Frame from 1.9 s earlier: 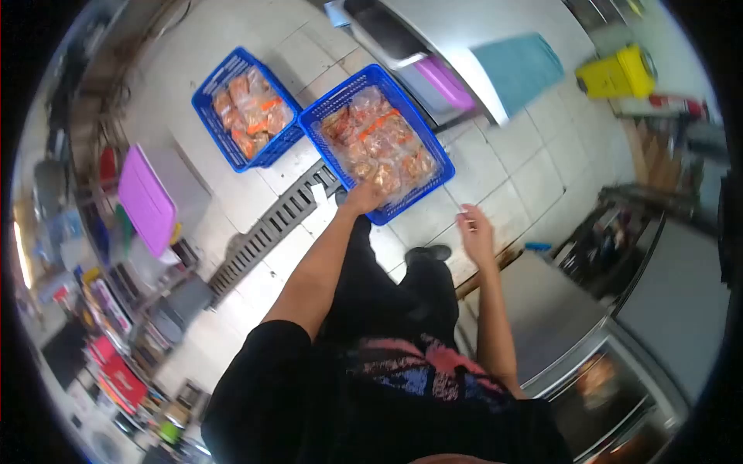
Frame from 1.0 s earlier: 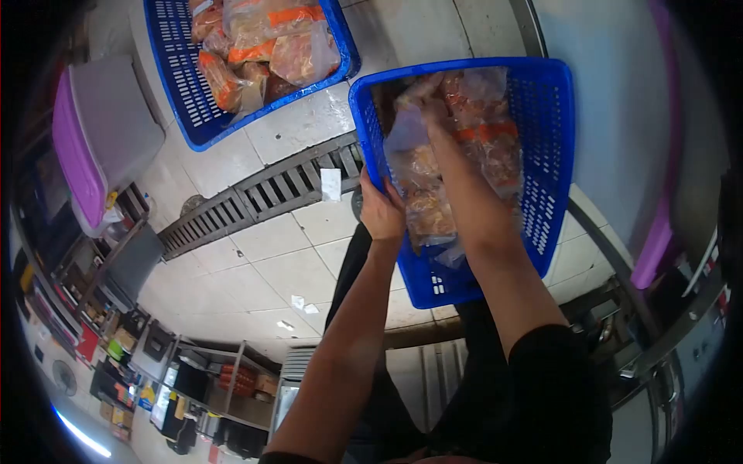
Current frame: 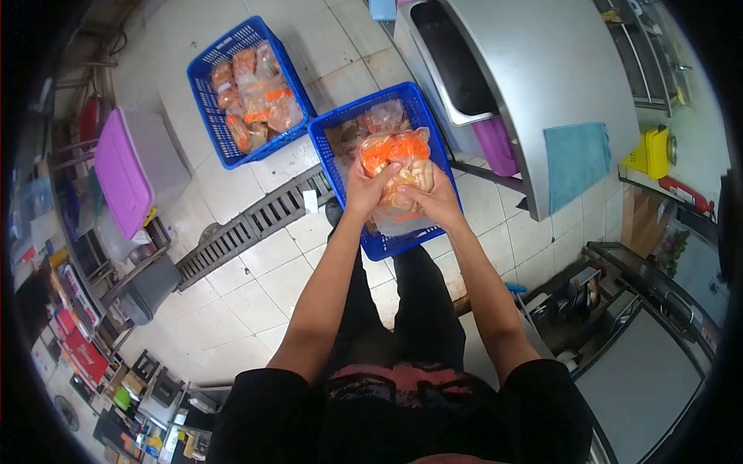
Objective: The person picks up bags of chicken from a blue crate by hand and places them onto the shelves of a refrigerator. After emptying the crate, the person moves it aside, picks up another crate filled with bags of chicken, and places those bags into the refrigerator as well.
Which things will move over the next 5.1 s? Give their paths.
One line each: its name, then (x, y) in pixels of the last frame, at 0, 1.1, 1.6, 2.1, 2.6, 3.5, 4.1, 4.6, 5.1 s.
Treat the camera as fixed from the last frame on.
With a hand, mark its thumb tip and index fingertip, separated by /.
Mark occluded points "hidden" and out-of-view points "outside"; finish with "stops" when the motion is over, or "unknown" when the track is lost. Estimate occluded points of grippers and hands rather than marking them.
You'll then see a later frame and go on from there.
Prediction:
clear bag of chicken with orange label: (395, 169) (545, 425) (535, 440) (535, 439) hidden hidden hidden hidden hidden
clear bag of chicken with orange label: (387, 116) (387, 116) (387, 116) (387, 116) (387, 116) (384, 122) (378, 174) (414, 190) (422, 214)
left hand: (397, 167)/(386, 146) (409, 221)/(403, 216) (464, 299)/(459, 287) (459, 305)/(455, 295) (411, 262)/(405, 243) (330, 165)/(318, 159) (370, 166)/(381, 162) (414, 185)/(409, 169) (436, 199)/(433, 184)
right hand: (402, 190)/(410, 164) (548, 435)/(550, 431) (544, 445)/(544, 442) (542, 438)/(539, 440) (551, 376)/(553, 371) (382, 113)/(388, 112) (400, 214)/(400, 209) (437, 199)/(442, 181) (440, 218)/(457, 198)

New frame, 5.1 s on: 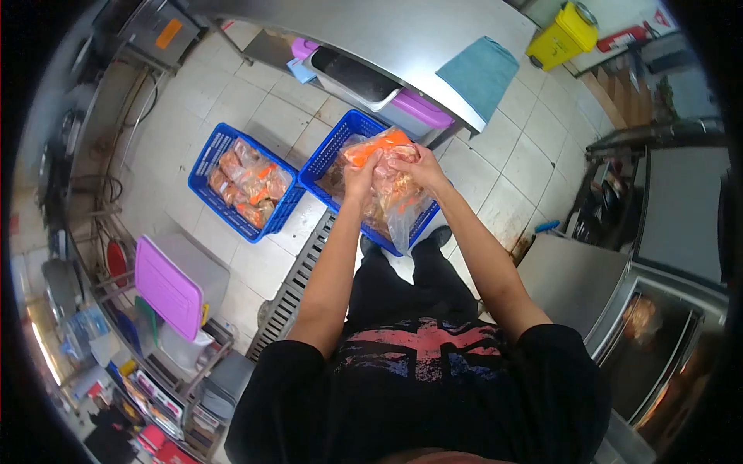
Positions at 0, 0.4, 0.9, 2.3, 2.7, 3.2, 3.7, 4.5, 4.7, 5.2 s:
clear bag of chicken with orange label: (387, 174) (516, 212) (655, 324) hidden hidden hidden hidden hidden hidden hidden
clear bag of chicken with orange label: (379, 173) (379, 173) (379, 173) (379, 173) (379, 173) (379, 176) (373, 174) (395, 195) (395, 189) (387, 178)
left hand: (379, 152)/(376, 148) (357, 186)/(366, 189) (427, 226)/(416, 214) (358, 201)/(339, 191) (324, 195)/(309, 193) (323, 194)/(312, 195) (353, 177)/(354, 180) (395, 198)/(398, 194) (385, 179)/(374, 174) (379, 162)/(374, 160)
right hand: (392, 164)/(399, 148) (536, 206)/(533, 198) (653, 338)/(654, 338) (417, 200)/(415, 191) (343, 148)/(347, 142) (375, 147)/(373, 149) (388, 162)/(383, 160) (389, 161)/(384, 167) (389, 168)/(387, 163) (383, 159)/(382, 152)

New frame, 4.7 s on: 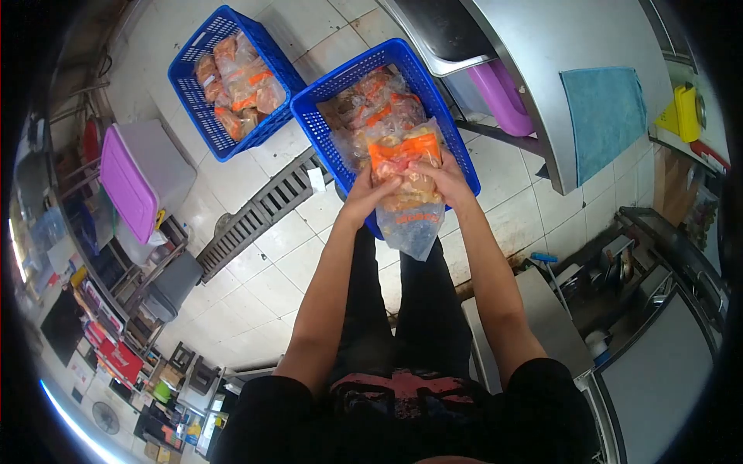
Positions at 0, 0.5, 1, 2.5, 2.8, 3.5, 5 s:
clear bag of chicken with orange label: (407, 181) (403, 170) (411, 169) (485, 302) (554, 368) (569, 408) hidden
left hand: (399, 178)/(387, 156) (401, 158)/(395, 148) (404, 173)/(398, 152) (482, 334)/(503, 288) (365, 188)/(393, 158) (436, 291)/(428, 273) (321, 132)/(295, 130)
right hand: (412, 164)/(413, 150) (409, 155)/(413, 139) (414, 176)/(417, 152) (499, 358)/(519, 322) (560, 400)/(563, 386) (566, 440)/(566, 436) (395, 132)/(407, 122)

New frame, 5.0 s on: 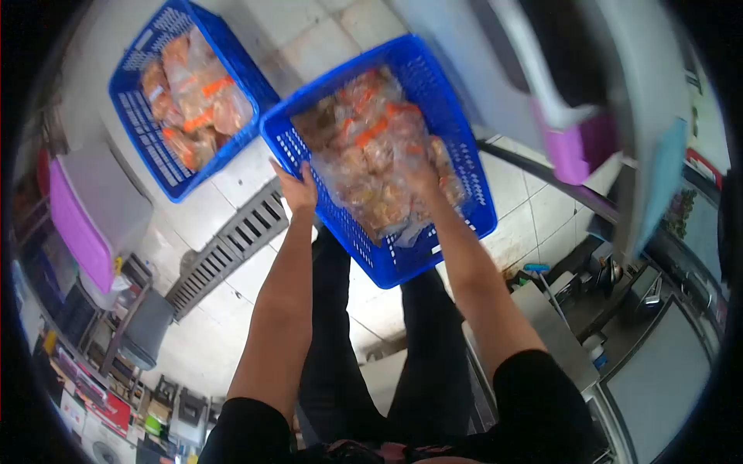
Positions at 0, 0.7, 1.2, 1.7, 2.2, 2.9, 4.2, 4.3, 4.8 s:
clear bag of chicken with orange label: (403, 139) (397, 161) (306, 150) (348, 192) (409, 237) (478, 322) (550, 452) (549, 446) (547, 440)
left hand: (305, 164)/(268, 161) (370, 164)/(338, 149) (295, 136)/(289, 125) (341, 176)/(331, 155) (400, 201)/(399, 189) (484, 317)/(468, 275) (569, 378)/(563, 367) (549, 351)/(540, 341) (498, 359)/(492, 347)
right hand: (399, 158)/(412, 144) (415, 178)/(411, 173) (322, 168)/(323, 163) (350, 181)/(351, 167) (410, 211)/(411, 190) (481, 316)/(481, 277) (551, 456)/(549, 456) (552, 451)/(551, 450) (550, 438)/(549, 437)

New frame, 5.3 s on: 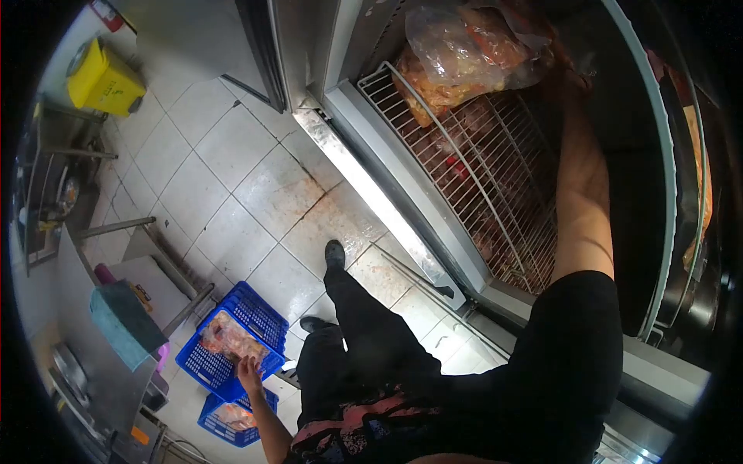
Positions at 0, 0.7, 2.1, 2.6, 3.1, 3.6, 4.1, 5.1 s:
clear bag of chicken with orange label: hidden hidden (233, 329) (222, 381) (234, 414) stops
clear bag of chicken with orange label: hidden hidden (213, 344) (213, 344) (213, 344) (213, 351) (221, 372) (215, 384)
left hand: (250, 359)/(248, 355) (246, 359)/(247, 354) (240, 390)/(242, 395) (244, 385)/(247, 388) (241, 389)/(244, 391) (241, 389)/(244, 392) (226, 388)/(226, 397) (217, 388)/(219, 383)
right hand: (563, 61)/(565, 61) (552, 65)/(560, 60) (231, 346)/(226, 336) (213, 401)/(206, 396) (217, 344)/(214, 338) (213, 351)/(214, 343) (210, 363)/(214, 362) (217, 386)/(215, 377)

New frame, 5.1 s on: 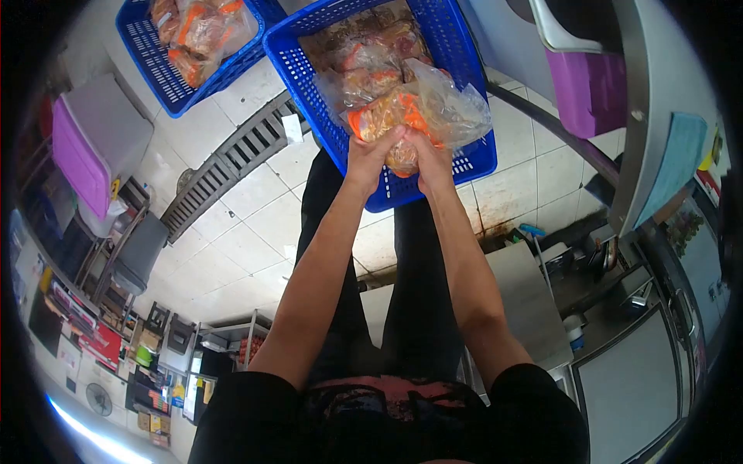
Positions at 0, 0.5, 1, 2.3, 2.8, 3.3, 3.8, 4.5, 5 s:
clear bag of chicken with orange label: (407, 122) (440, 147) (391, 169) (556, 320) (521, 429) (510, 411) (515, 407) hidden hidden
left hand: (403, 130)/(395, 116) (425, 169)/(416, 140) (311, 169)/(387, 132) (503, 352)/(533, 309) (448, 227)/(446, 188) (457, 305)/(446, 292) (466, 296)/(459, 279) (397, 224)/(387, 192) (318, 81)/(280, 69)
right hand: (407, 131)/(414, 117) (438, 170)/(449, 141) (429, 224)/(476, 164) (523, 348)/(565, 308) (517, 431)/(517, 424) (507, 413)/(507, 410) (510, 403)/(508, 401) (539, 367)/(540, 362) (399, 49)/(392, 26)

